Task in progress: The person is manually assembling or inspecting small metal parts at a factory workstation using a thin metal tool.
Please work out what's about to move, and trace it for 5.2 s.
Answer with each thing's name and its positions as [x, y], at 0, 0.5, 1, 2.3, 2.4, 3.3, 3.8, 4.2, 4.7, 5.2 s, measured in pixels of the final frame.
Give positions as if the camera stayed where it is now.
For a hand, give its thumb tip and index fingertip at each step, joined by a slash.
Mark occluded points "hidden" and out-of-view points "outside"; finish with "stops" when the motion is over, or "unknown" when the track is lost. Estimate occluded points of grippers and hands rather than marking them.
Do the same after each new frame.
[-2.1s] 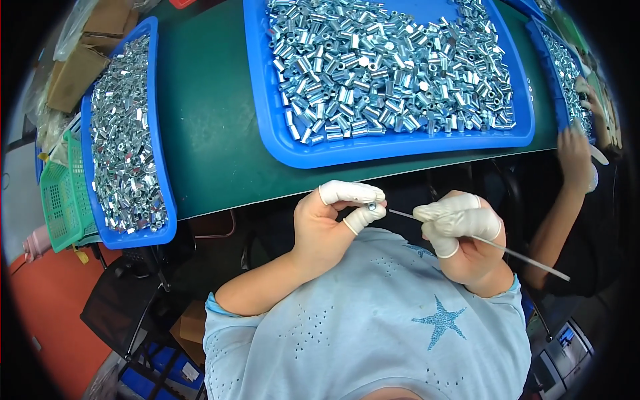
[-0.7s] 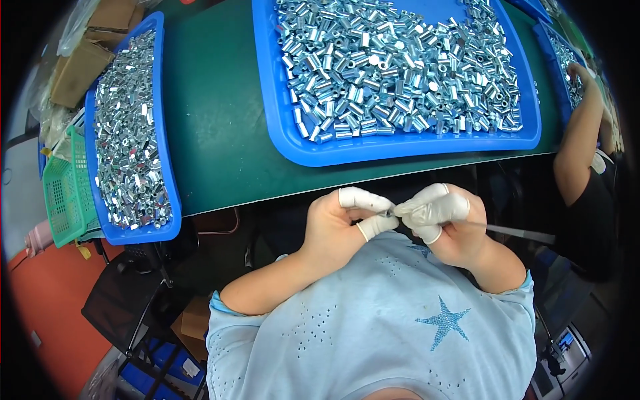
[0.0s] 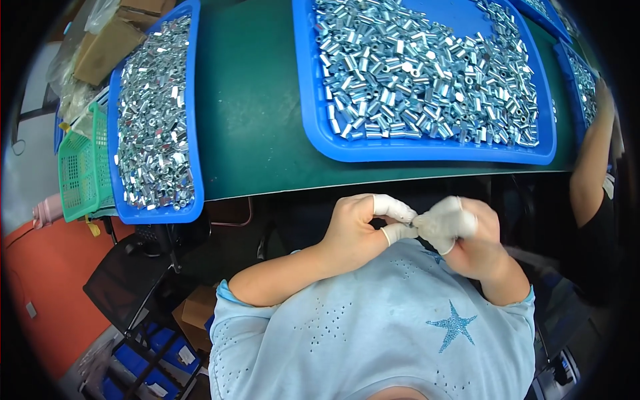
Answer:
thin metal rod: [490, 245] [497, 253] [488, 263] [467, 236] [445, 251] [450, 273] hidden hidden hidden [493, 234]
small silver sleeve nut: [412, 225] [398, 208] [401, 211] [374, 197] [373, 198] [392, 204] [394, 211] [395, 216] [397, 222] [403, 211]
left hand: [407, 229]/[408, 215] [402, 214]/[399, 197] [406, 218]/[401, 200] [381, 202]/[372, 184] [381, 203]/[372, 185] [392, 209]/[390, 193] [395, 210]/[398, 200] [395, 225]/[397, 217] [402, 228]/[402, 215] [408, 221]/[407, 205]
right hand: [429, 223]/[436, 225] [444, 230]/[457, 233] [431, 240]/[441, 236] [467, 314]/[463, 299] [469, 318]/[469, 304] [427, 259]/[432, 245] [413, 230]/[412, 223] [415, 239]/[413, 240] [418, 241]/[413, 242] [440, 225]/[440, 229]

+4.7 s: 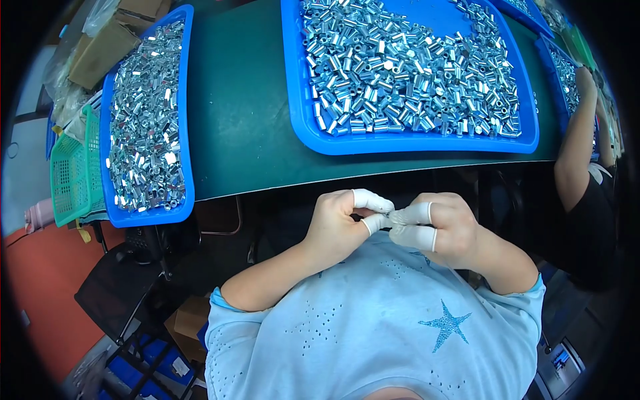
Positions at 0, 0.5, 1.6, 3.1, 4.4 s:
thin metal rod: hidden [482, 220] [464, 252] [484, 239] [498, 221]
small silver sleeve nut: [386, 217] [392, 205] [399, 205] [407, 220] [373, 193]
left hand: [391, 222]/[391, 209] [397, 214]/[395, 198] [395, 210]/[396, 196] [401, 222]/[407, 211] [381, 200]/[374, 181]
right hand: [408, 233]/[403, 234] [429, 215]/[430, 217] [417, 223]/[418, 220] [426, 231]/[425, 233] [448, 212]/[456, 208]

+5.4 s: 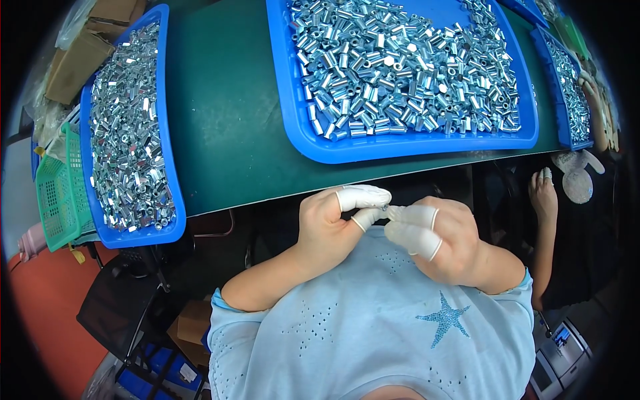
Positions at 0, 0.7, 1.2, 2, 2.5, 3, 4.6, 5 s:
thin metal rod: hidden [468, 225] [487, 212] [495, 212] [499, 213] [531, 227] [469, 245] [456, 255]
small silver sleeve nut: [384, 209] [353, 206] hidden hidden hidden hidden hidden hidden
small silver sleeve nut: [532, 86] [532, 86] [532, 86] [532, 86] [532, 81] [461, 192] [364, 209] [366, 211]
left hand: [380, 212]/[382, 200] [347, 215]/[344, 199] [212, 112]/[200, 117] [513, 38]/[512, 25] [520, 78]/[525, 74] [450, 197]/[464, 181] [369, 216]/[373, 199] [368, 217]/[372, 198]
right hand: [401, 225]/[400, 230] [416, 215]/[424, 211] [436, 211]/[444, 209] [470, 207]/[475, 201] [479, 207]/[482, 202] [498, 215]/[513, 209] [414, 231]/[419, 228] [403, 231]/[405, 236]

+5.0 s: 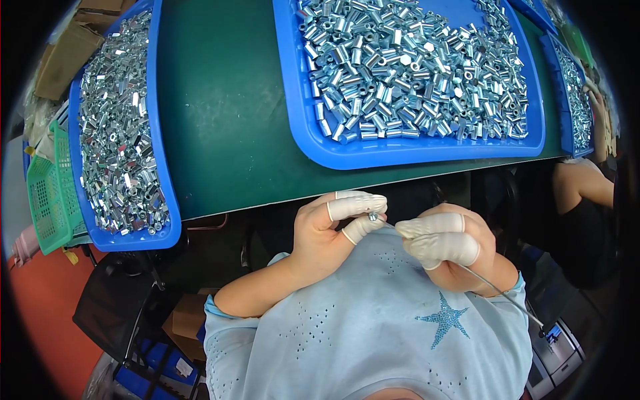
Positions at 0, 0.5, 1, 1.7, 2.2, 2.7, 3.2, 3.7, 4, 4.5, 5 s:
thin metal rod: [466, 268] [457, 252] [474, 242] [475, 233] [457, 264] [449, 269] [475, 238] [501, 237] [489, 257] [479, 237] [453, 224]
small silver sleeve nut: [373, 216] [380, 224] [391, 232] [366, 207] [373, 211] [387, 219] [398, 219] [389, 208] [389, 211] [400, 219] [398, 217]
left hand: [374, 221]/[380, 203] [377, 230]/[384, 213] [386, 233]/[392, 218] [371, 211]/[370, 190] [376, 214]/[376, 198] [387, 223]/[388, 209] [397, 227]/[394, 212] [393, 213]/[393, 196] [395, 217]/[396, 198] [394, 223]/[397, 207] [398, 225]/[395, 210]
right hand: [413, 240]/[416, 247] [398, 240]/[402, 240] [406, 240]/[408, 239] [478, 313]/[472, 305] [462, 292]/[456, 283] [403, 243]/[401, 236] [414, 226]/[417, 224] [442, 228]/[451, 223] [437, 237]/[449, 237] [417, 227]/[425, 227] [415, 229]/[423, 229]

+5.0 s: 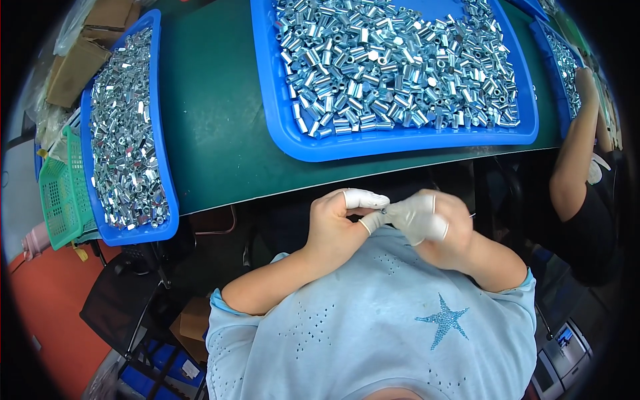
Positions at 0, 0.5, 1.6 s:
thin metal rod: [438, 215] [468, 215] [452, 251]

